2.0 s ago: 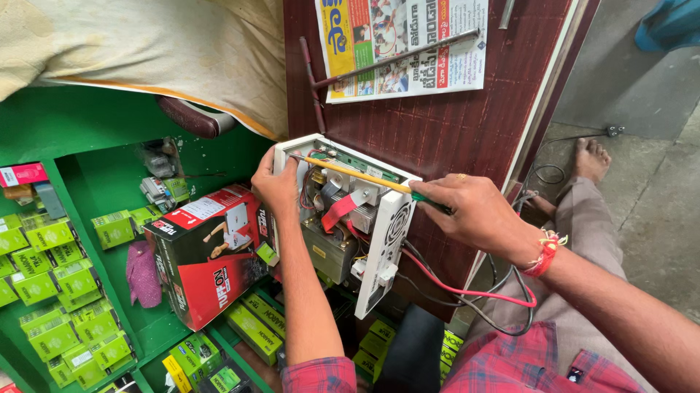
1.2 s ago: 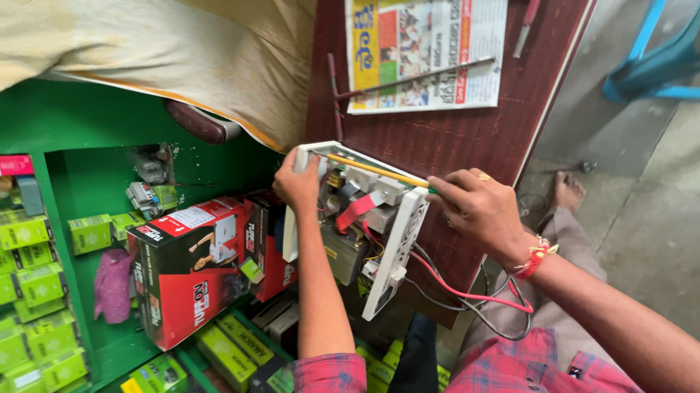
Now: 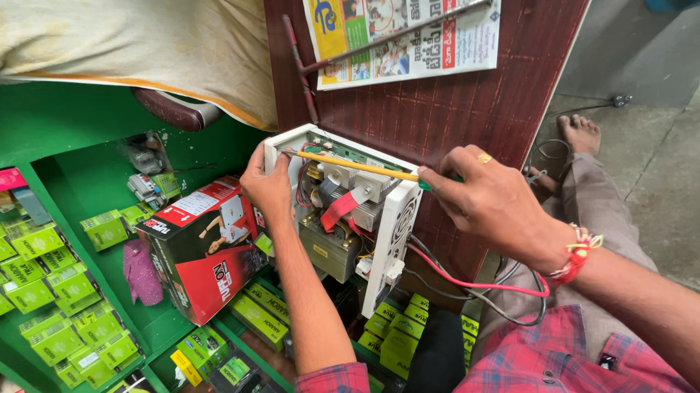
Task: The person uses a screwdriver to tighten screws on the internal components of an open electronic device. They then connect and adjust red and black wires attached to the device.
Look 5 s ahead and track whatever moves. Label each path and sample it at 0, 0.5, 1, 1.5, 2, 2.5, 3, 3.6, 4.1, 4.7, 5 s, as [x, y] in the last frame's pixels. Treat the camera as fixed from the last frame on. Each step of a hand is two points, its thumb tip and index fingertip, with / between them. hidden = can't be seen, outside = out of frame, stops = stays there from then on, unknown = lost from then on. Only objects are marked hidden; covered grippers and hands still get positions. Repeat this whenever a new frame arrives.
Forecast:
long yellow screwdriver with green handle: [381, 170] [385, 176] [369, 187] [373, 179] [381, 169] [383, 170] [371, 177] [372, 175] [371, 175] [370, 176] [382, 169]
open white inverter with red and black wires: [343, 213] [347, 217] [326, 218] [321, 216] stops
left hand: [284, 155]/[270, 138] [297, 152]/[279, 140] [286, 142]/[273, 127] [281, 144]/[270, 132] [281, 143]/[268, 130] [281, 144]/[268, 131] [281, 142]/[268, 129] [282, 141]/[271, 129] [282, 141]/[269, 128] [280, 139]/[267, 125] [280, 136]/[267, 122]
right hand: [443, 195]/[424, 173] [443, 188]/[441, 180] [423, 215]/[419, 198] [425, 208]/[424, 187] [427, 193]/[425, 193] [429, 201]/[429, 193] [422, 206]/[421, 192] [426, 201]/[424, 188] [421, 200]/[419, 185] [420, 206]/[420, 193] [428, 198]/[426, 203]

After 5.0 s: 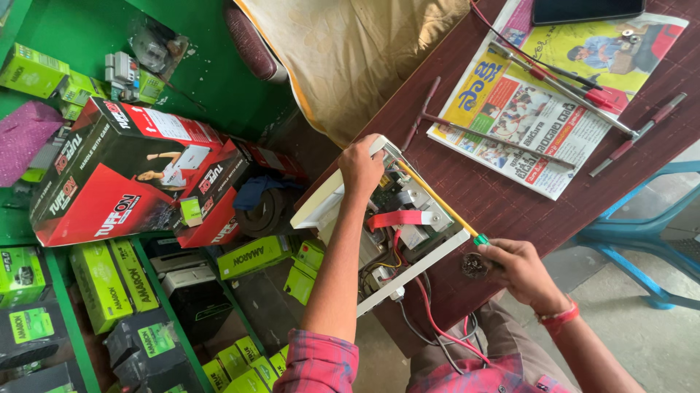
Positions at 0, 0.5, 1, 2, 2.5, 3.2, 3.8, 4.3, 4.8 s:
long yellow screwdriver with green handle: [450, 211] [447, 213] [450, 213] [450, 216] [461, 232] [344, 373] [293, 359] [282, 343] [286, 338]
open white inverter with red and black wires: [383, 223] [385, 222] [388, 223] [380, 223] [345, 251] [284, 312] [308, 340] [292, 333] [294, 334]
left hand: [383, 149]/[380, 134] [384, 150]/[381, 135] [383, 147]/[382, 136] [381, 151]/[379, 138] [343, 190]/[332, 163] [270, 261]/[266, 242] [266, 259]/[261, 244] [244, 251]/[238, 238] [244, 256]/[239, 243]
right hand: [482, 247]/[474, 251] [477, 252]/[483, 236] [481, 254]/[487, 232] [479, 252]/[481, 238] [491, 272]/[494, 256] outside outside [310, 388]/[313, 372] [318, 385]/[316, 368]

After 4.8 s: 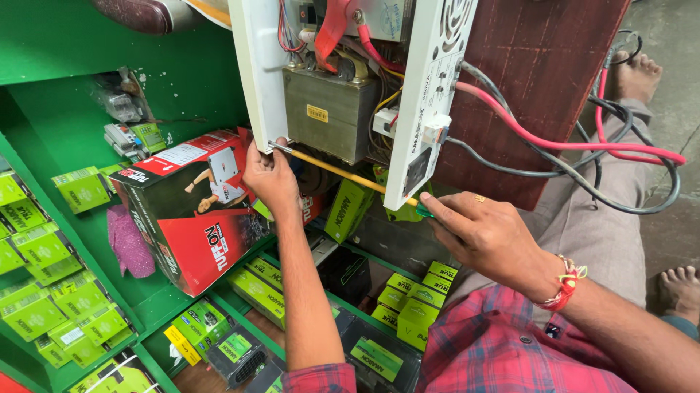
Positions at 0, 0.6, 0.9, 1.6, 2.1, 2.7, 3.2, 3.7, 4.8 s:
long yellow screwdriver with green handle: [366, 183] [367, 184] [365, 185] [391, 192] [606, 296] outside outside hidden outside
open white inverter with red and black wires: [350, 74] [348, 72] [349, 72] [370, 77] [381, 54] [381, 54] [381, 54] [381, 54] [472, 68]
small round dish of screws: [592, 39] [592, 39] [592, 39] [592, 39] [592, 39] [592, 39] outside hidden hidden
left hand: [281, 139]/[268, 129] [281, 137]/[269, 128] [285, 135]/[274, 131] [312, 132]/[300, 130] [352, 162]/[329, 150] [579, 88]/[538, 71] outside outside [552, 41]/[537, 106]
right hand: [436, 228]/[422, 198] [436, 225]/[420, 200] [431, 233]/[419, 203] [445, 237]/[439, 208] [677, 350]/[693, 334] outside outside outside outside

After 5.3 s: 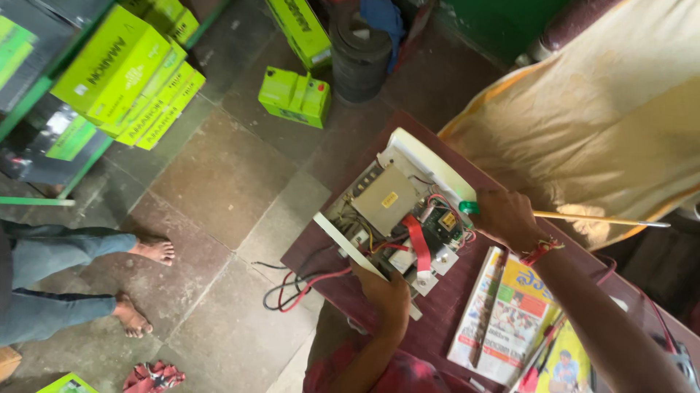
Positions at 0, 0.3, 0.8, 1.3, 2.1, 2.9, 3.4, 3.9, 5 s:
long yellow screwdriver with green handle: [564, 216] [568, 254] [559, 299] [560, 324] [417, 268] [409, 271] [385, 264] [383, 269] [472, 386]
left hand: [392, 271]/[354, 254] [382, 272]/[353, 243] [371, 270]/[343, 237] [353, 280]/[346, 265] [387, 262]/[394, 254] [389, 266]/[394, 254] [390, 268]/[389, 260] [389, 269]/[390, 261] [416, 352]/[425, 329]
right hand: [470, 212]/[484, 206] [474, 232]/[488, 224] [464, 255]/[485, 253] [591, 333]/[597, 296] [426, 280]/[441, 260] [402, 303]/[431, 263] [392, 331]/[386, 316] [397, 303]/[397, 298] outside

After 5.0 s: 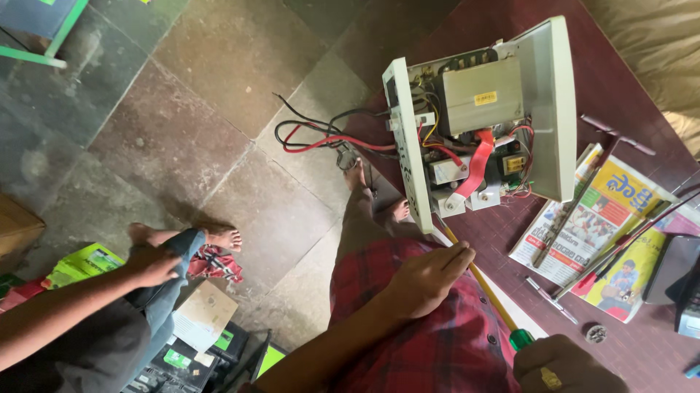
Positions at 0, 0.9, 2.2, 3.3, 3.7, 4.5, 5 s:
long yellow screwdriver with green handle: [497, 306] [489, 300] [491, 309] [477, 302] [481, 303] [620, 362] [601, 325]
left hand: [451, 271]/[468, 250] [450, 262]/[460, 243] [452, 260]/[461, 242] [447, 262]/[459, 239] [455, 261]/[463, 242] [544, 300]/[567, 286] [568, 268]/[594, 247]
right hand: [533, 374]/[529, 374] [510, 387]/[519, 378] [525, 362]/[517, 375] [483, 326]/[475, 340] [480, 346]/[483, 355] outside [634, 392]/[638, 391]

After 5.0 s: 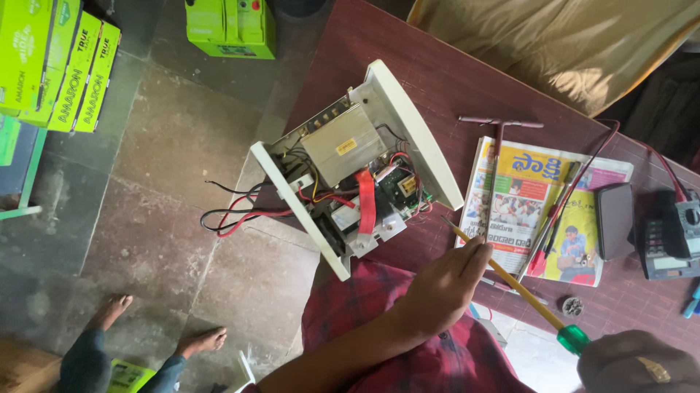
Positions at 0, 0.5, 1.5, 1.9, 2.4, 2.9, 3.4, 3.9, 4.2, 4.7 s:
long yellow screwdriver with green handle: [540, 309] [523, 300] [519, 297] [521, 294] [514, 303] [544, 255] [502, 205] outside outside [592, 309]
left hand: [476, 269]/[487, 244] [464, 247]/[473, 221] [462, 242]/[469, 219] [474, 239]/[470, 218] [467, 244]/[470, 224] [414, 186]/[416, 169] [403, 197]/[409, 174] [418, 186]/[429, 170] [485, 224]/[490, 214] [493, 262]/[497, 254]
right hand: [584, 373]/[590, 370] [571, 365]/[578, 366] [565, 348]/[565, 352] [567, 348]/[569, 357] [547, 334]/[550, 338] [618, 328]/[616, 319] [597, 301]/[589, 285] outside/[685, 263] [695, 288]/[696, 276] [573, 298]/[602, 297]

